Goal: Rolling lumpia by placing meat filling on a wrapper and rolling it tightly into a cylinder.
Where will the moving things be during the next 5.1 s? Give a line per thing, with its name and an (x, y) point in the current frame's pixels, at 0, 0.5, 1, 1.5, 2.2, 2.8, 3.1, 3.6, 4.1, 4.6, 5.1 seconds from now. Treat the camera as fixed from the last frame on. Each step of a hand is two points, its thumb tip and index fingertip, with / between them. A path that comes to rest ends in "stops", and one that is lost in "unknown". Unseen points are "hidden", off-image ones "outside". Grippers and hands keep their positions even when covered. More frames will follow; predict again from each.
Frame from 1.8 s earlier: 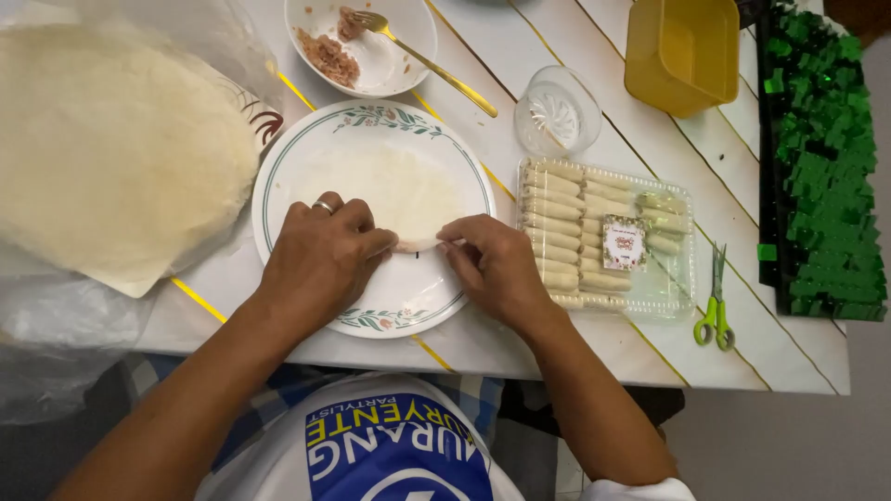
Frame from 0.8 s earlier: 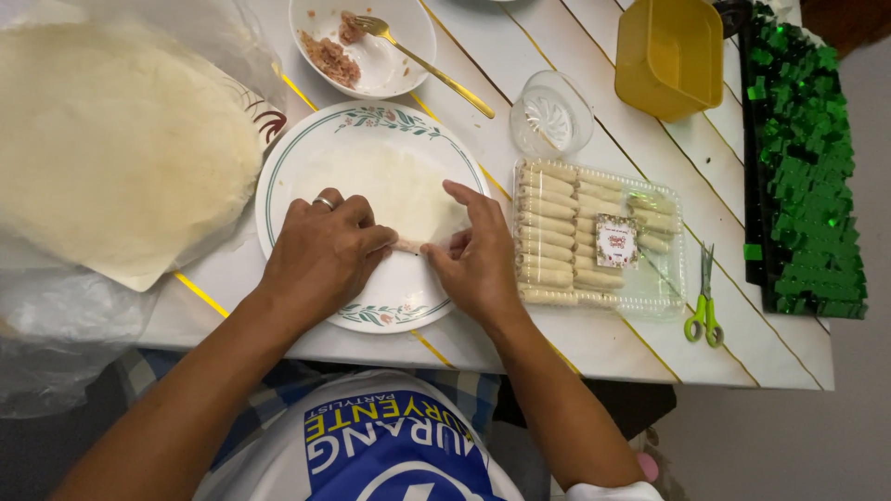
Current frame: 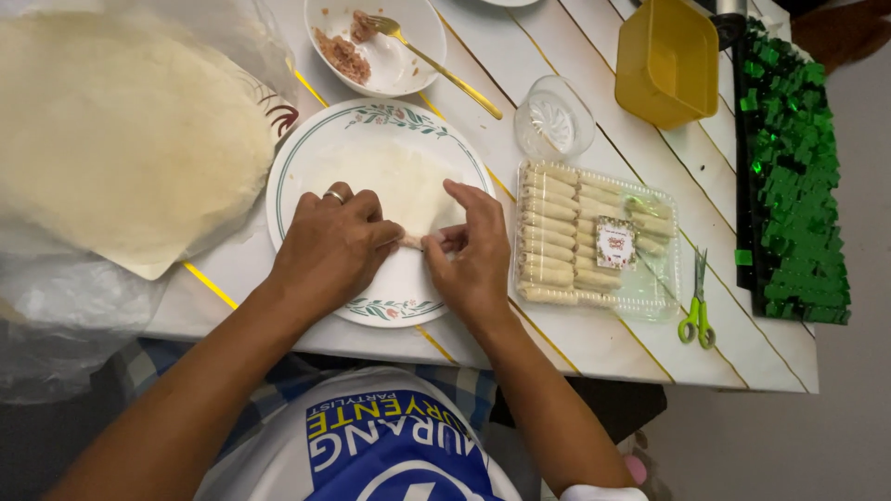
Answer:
left hand: (391, 237)/(393, 236) (393, 235)/(393, 237) (392, 235)/(399, 231) (390, 238)/(404, 227) (392, 236)/(400, 232) (394, 237)/(401, 233) (391, 236)/(399, 232) (375, 249)/(386, 238) (337, 235)/(339, 235) (330, 229)/(330, 234) (327, 222)/(327, 233)
right hand: (433, 238)/(449, 183) (419, 245)/(432, 202) (444, 241)/(439, 218) (426, 245)/(415, 233) (414, 250)/(413, 230) (420, 206)/(418, 186) (425, 213)/(419, 201) (400, 250)/(393, 221) (387, 244)/(376, 227) (387, 237)/(369, 228) (393, 239)/(369, 231)

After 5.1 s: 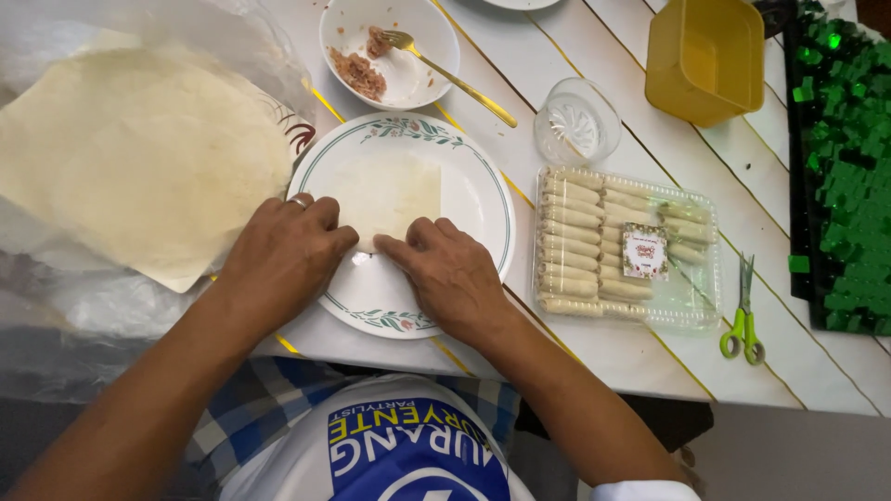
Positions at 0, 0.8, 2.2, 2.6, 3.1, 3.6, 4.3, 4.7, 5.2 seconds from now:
lumpia wrapper with meat filling: (384, 205) (397, 207) (407, 205) stops
left hand: (339, 234)/(340, 245) (366, 236)/(378, 226) (396, 272)/(405, 236) (404, 280)/(408, 238) (402, 285)/(408, 241) stops
right hand: (402, 250)/(380, 242) (405, 265)/(385, 237) (413, 226)/(421, 181) (417, 235)/(430, 182) (429, 226)/(446, 178) (460, 211)/(449, 194) (559, 144)/(569, 158) (559, 140)/(566, 157) (583, 161)/(568, 134)

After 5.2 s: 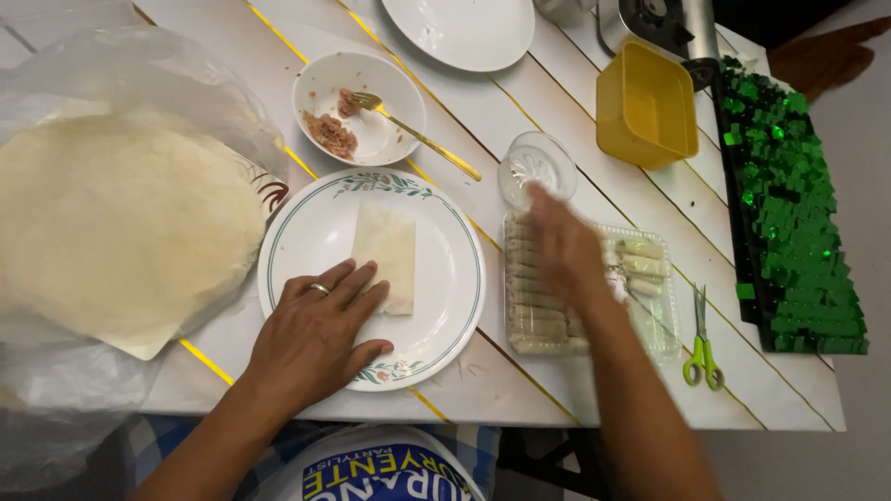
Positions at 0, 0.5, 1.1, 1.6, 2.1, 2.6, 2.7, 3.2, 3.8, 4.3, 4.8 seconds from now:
left hand: (384, 342)/(387, 289) (385, 344)/(388, 289) (384, 345)/(387, 289) (387, 343)/(387, 290) (386, 344)/(386, 292) (386, 343)/(386, 290) (383, 343)/(386, 290) (378, 349)/(377, 270) stops
right hand: (545, 214)/(530, 188) (386, 273)/(382, 216) (373, 309)/(360, 245) (385, 312)/(391, 245) (391, 287)/(397, 226) (391, 347)/(392, 274) (393, 341)/(399, 267) (369, 321)/(367, 299) (512, 216)/(527, 197) (517, 191)/(525, 209) (555, 197)/(563, 195)

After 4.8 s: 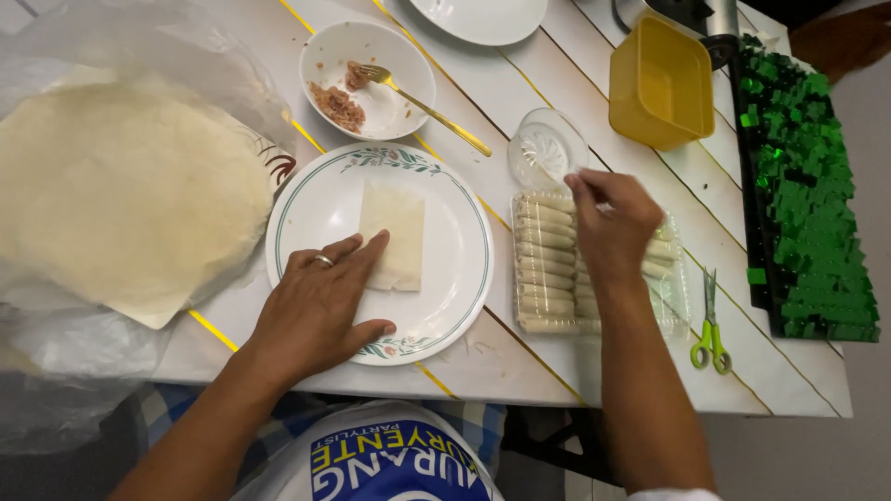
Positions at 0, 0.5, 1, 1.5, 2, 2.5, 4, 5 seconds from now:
left hand: (387, 326)/(383, 243) (381, 328)/(380, 241) (380, 330)/(379, 243) (384, 329)/(393, 268) (385, 327)/(393, 269) (383, 328)/(392, 269) (374, 277)/(374, 276) (372, 280)/(379, 263)
right hand: (567, 174)/(576, 172) (376, 292)/(366, 277) (370, 290)/(371, 282) (394, 293)/(395, 279) (397, 291)/(399, 285) (393, 299)/(397, 279) (403, 279)/(395, 263) (405, 270)/(400, 261)

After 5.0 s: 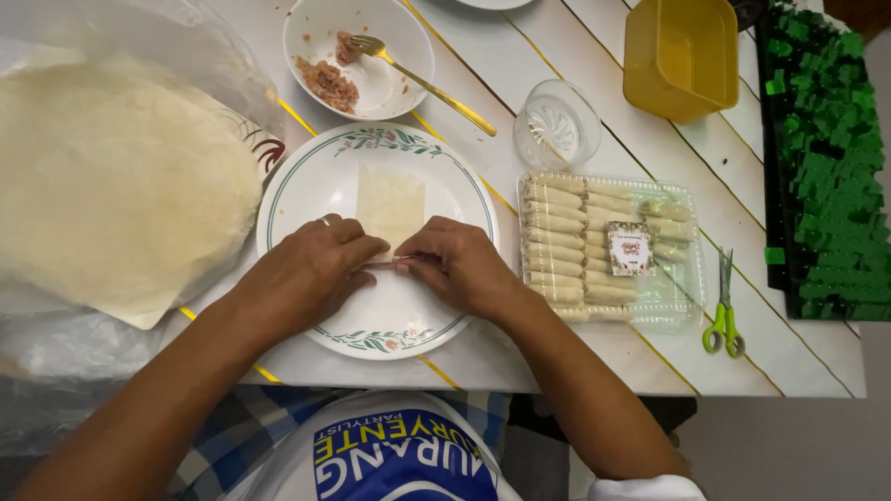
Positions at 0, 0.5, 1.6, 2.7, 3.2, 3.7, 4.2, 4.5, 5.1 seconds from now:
left hand: (370, 272)/(377, 253) (365, 251)/(374, 252) (360, 254)/(372, 238) (366, 257)/(367, 246) (362, 256)/(369, 240) (367, 251)/(371, 248) (372, 245)/(376, 243) (372, 244)/(374, 245) (369, 238)/(373, 240)
right hand: (404, 261)/(399, 252) (407, 256)/(402, 240) (409, 254)/(410, 220) (419, 263)/(412, 245) (417, 256)/(408, 250) (407, 260)/(398, 246) (408, 253)/(397, 243) (412, 250)/(398, 239) (411, 241)/(399, 229)

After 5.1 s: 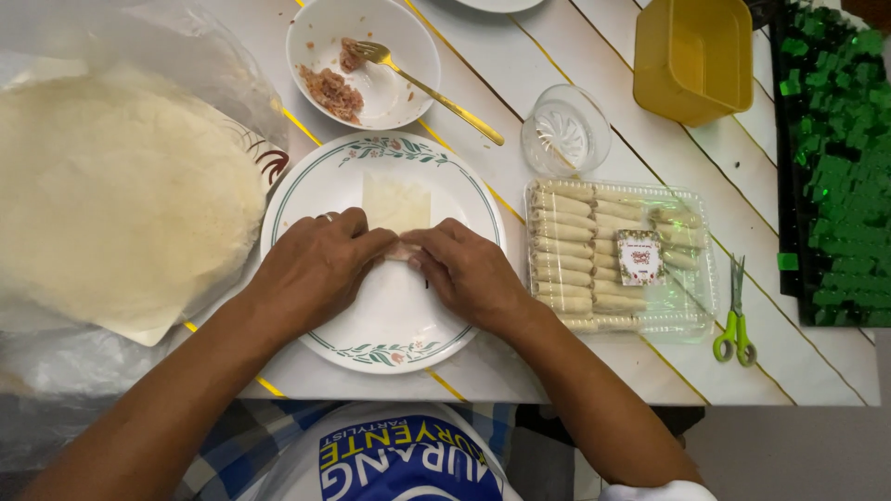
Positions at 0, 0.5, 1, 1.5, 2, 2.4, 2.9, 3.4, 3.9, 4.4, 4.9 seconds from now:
left hand: (375, 250)/(379, 252) (375, 249)/(381, 250) (370, 254)/(377, 248) (367, 253)/(374, 246) (366, 248)/(376, 241) (370, 253)/(376, 240) (371, 247)/(375, 244) (376, 241)/(382, 239) (378, 239)/(379, 241) (369, 242)/(373, 237) (363, 239)/(365, 236)

